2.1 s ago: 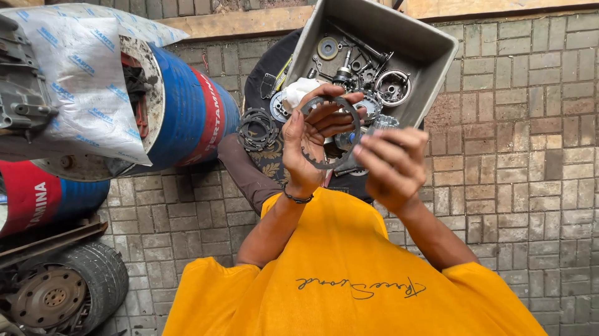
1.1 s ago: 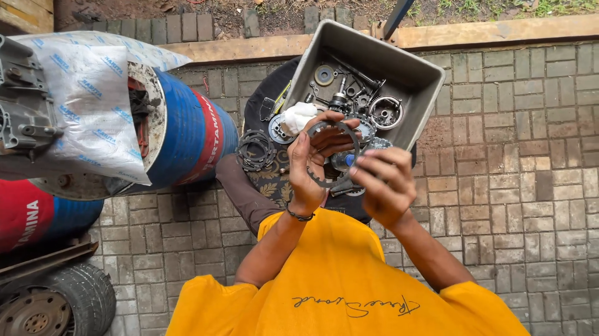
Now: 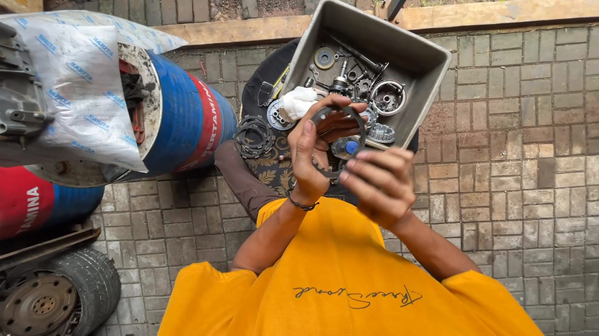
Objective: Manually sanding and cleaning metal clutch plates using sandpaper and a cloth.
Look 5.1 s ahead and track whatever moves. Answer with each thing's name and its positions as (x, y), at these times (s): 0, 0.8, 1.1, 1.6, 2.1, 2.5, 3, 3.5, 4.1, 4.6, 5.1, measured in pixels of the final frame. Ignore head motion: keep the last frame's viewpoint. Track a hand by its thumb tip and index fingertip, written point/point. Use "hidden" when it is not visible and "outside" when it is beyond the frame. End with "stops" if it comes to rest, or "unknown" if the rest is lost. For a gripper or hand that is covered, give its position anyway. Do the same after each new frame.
toothed steel clutch plate: (336, 142) (333, 139) (334, 139) (334, 142) (335, 141) (318, 128) (310, 139) (298, 137) (288, 148) (298, 154) (316, 160)
dark piece of sandpaper: (348, 175) (346, 172) (345, 172) (349, 168) (350, 172) (412, 140) (402, 149) (392, 133) (390, 126) (388, 123) (405, 140)
left hand: (303, 123)/(343, 99) (300, 120)/(338, 95) (298, 119)/(339, 96) (298, 121)/(339, 99) (298, 120)/(338, 98) (268, 109)/(324, 83) (264, 124)/(312, 106) (255, 126)/(303, 113) (248, 139)/(290, 121) (253, 142)/(303, 117) (280, 142)/(318, 116)
right hand: (357, 184)/(337, 177) (354, 168)/(342, 165) (354, 175)/(337, 172) (356, 169)/(344, 171) (350, 174)/(342, 174) (413, 141)/(449, 124) (405, 154)/(396, 147) (382, 146)/(384, 128) (384, 136)/(382, 120) (380, 130)/(380, 117) (403, 141)/(441, 119)

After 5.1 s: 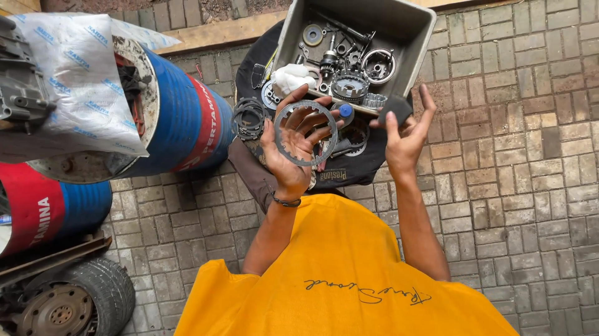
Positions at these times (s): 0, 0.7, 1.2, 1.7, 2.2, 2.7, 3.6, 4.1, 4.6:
toothed steel clutch plate: (305, 133) (322, 126) (316, 129) (320, 127) (298, 130) (270, 133) (299, 132) (298, 134) (300, 138)
dark piece of sandpaper: (395, 112) (359, 137) (343, 141) (344, 137) (374, 119) (360, 125) (343, 132) stops
plastic bottle with blue cap: (342, 115) (342, 115) (342, 115) (342, 115) (342, 115) (342, 115) (348, 182) (342, 195) (341, 188)
left hand: (268, 118)/(302, 90) (277, 112)/(317, 83) (272, 113)/(312, 85) (278, 110)/(318, 83) (258, 115)/(292, 86) (237, 126)/(256, 99) (270, 121)/(288, 103) (273, 123)/(288, 104) (276, 126)/(287, 109)
right hand: (392, 112)/(427, 85) (375, 143)/(377, 146) (342, 153)/(335, 154) (343, 163)/(330, 160) (378, 116)/(368, 113) (331, 132)/(353, 108) (344, 186)/(352, 176) (336, 197)/(352, 193) (336, 186)/(348, 185)

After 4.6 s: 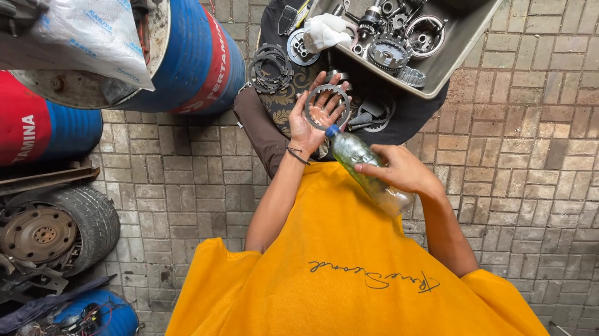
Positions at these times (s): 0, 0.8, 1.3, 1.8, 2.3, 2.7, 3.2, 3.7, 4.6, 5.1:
toothed steel clutch plate: (328, 107) (329, 111) (333, 109) (348, 116) (347, 113) (327, 111) (324, 104) (326, 102) (331, 116) (343, 121)
plastic bottle with blue cap: (370, 172) (384, 80) (374, 81) stops
dirty beige rag: (322, 148) (322, 148) (322, 148) (322, 148) (322, 148) (322, 148) (333, 115) (346, 79) (321, 106) (347, 137)
left hand: (305, 89)/(321, 71) (320, 91)/(321, 92) (326, 91)/(327, 93) (337, 100)/(339, 96) (333, 96)/(338, 96) (312, 85)/(326, 83) (287, 81)/(318, 66) (293, 70)/(316, 66) (287, 85)/(329, 71) (277, 94)/(340, 76)
right hand: (359, 167)/(370, 168) (364, 90)/(391, 70) (373, 102)/(393, 90) (364, 104)/(363, 106) (364, 105)/(361, 104) (365, 92)/(352, 101) (333, 125)/(335, 122) (351, 103)/(346, 90) (316, 121)/(308, 113) (352, 172)/(331, 167)

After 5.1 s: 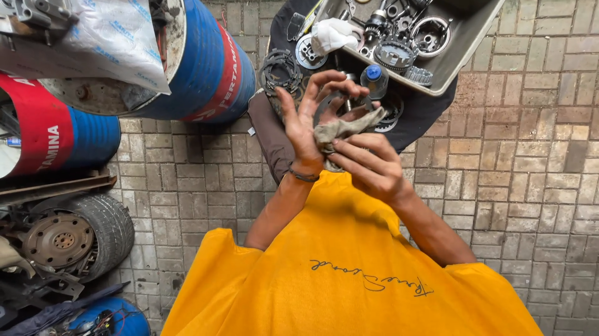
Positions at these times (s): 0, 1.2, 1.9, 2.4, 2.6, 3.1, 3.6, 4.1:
toothed steel clutch plate: (341, 114) (355, 80) (350, 89) (378, 67) (377, 69) (381, 74) (398, 86) (423, 79)
dirty beige rag: (344, 128) (359, 105) (344, 114) (357, 97) (356, 98) (346, 97) (354, 89) (381, 95)
left hand: (278, 89)/(337, 72) (360, 117)/(352, 110) (312, 92)/(322, 97) (323, 92)/(355, 57) (363, 102)/(378, 108) (345, 88)/(347, 97) (365, 89)/(360, 86) (394, 95)/(388, 95)
right hand: (350, 159)/(330, 156) (370, 98)/(378, 98) (372, 104)/(360, 103) (393, 95)/(382, 87) (391, 95)/(381, 87) (380, 100)/(377, 93) (405, 106)/(399, 113) (431, 103)/(412, 107)

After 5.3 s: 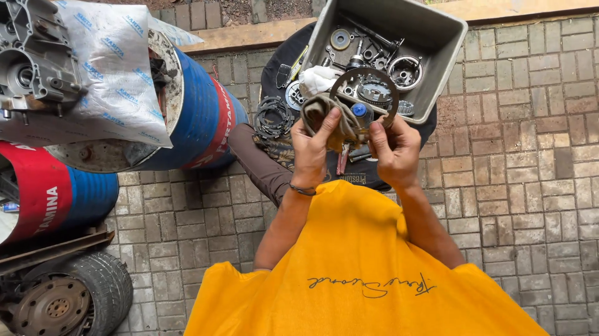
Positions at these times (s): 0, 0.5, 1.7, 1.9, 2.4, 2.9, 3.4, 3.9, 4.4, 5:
toothed steel clutch plate: (364, 101) (353, 99) (345, 108) (343, 108) (359, 112) (352, 133) (352, 125) (342, 146) (398, 72) (367, 88)
dirty beige rag: (328, 119) (317, 117) (316, 121) (317, 122) (309, 104) (321, 116) (324, 112) (320, 146) (297, 135) (293, 132)
left hand: (334, 112)/(334, 112) (327, 107)/(324, 110) (324, 111)/(323, 122) (324, 115)/(323, 128) (315, 98)/(316, 110) (340, 119)/(331, 126) (293, 95)/(330, 111) (322, 129)/(325, 129) (286, 126)/(297, 120) (269, 126)/(286, 112)
right hand: (376, 122)/(370, 135) (386, 112)/(375, 116) (367, 116)/(361, 123) (368, 112)/(361, 121) (386, 110)/(381, 124) (371, 122)/(383, 140) (369, 115)/(375, 130) (360, 141)/(368, 152) (390, 70)/(393, 72) (375, 90)/(368, 87)

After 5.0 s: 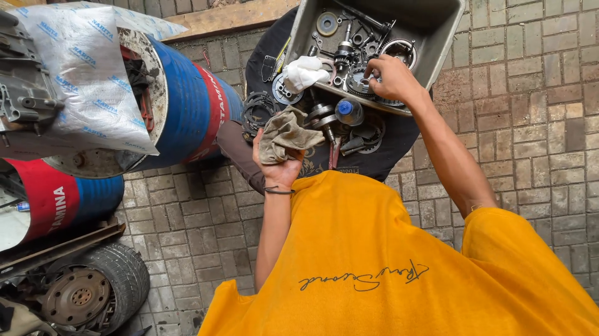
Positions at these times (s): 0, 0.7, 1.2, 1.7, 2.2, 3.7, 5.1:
toothed steel clutch plate: (367, 79) (365, 76) (346, 84) (338, 111) (344, 120) (340, 118) (361, 76)
dirty beige rag: (287, 136) (288, 134) (316, 125) (308, 132) (309, 134) (312, 132) (272, 133)
thin stack of steel clutch plates: (365, 81) (364, 78) (339, 81) (329, 103) (334, 112) (333, 113) (360, 75)
left hand: (262, 131)/(279, 115) (265, 127)/(285, 119) (301, 127)/(310, 116) (312, 125)/(313, 118) (319, 128)/(319, 123) (314, 121)/(312, 120) (265, 129)/(268, 126)
right hand: (376, 81)/(369, 78) (358, 83)/(366, 81) (348, 108)/(347, 107) (337, 123)/(349, 105) (368, 115)/(373, 117) (367, 119)/(367, 123) (369, 79)/(369, 76)

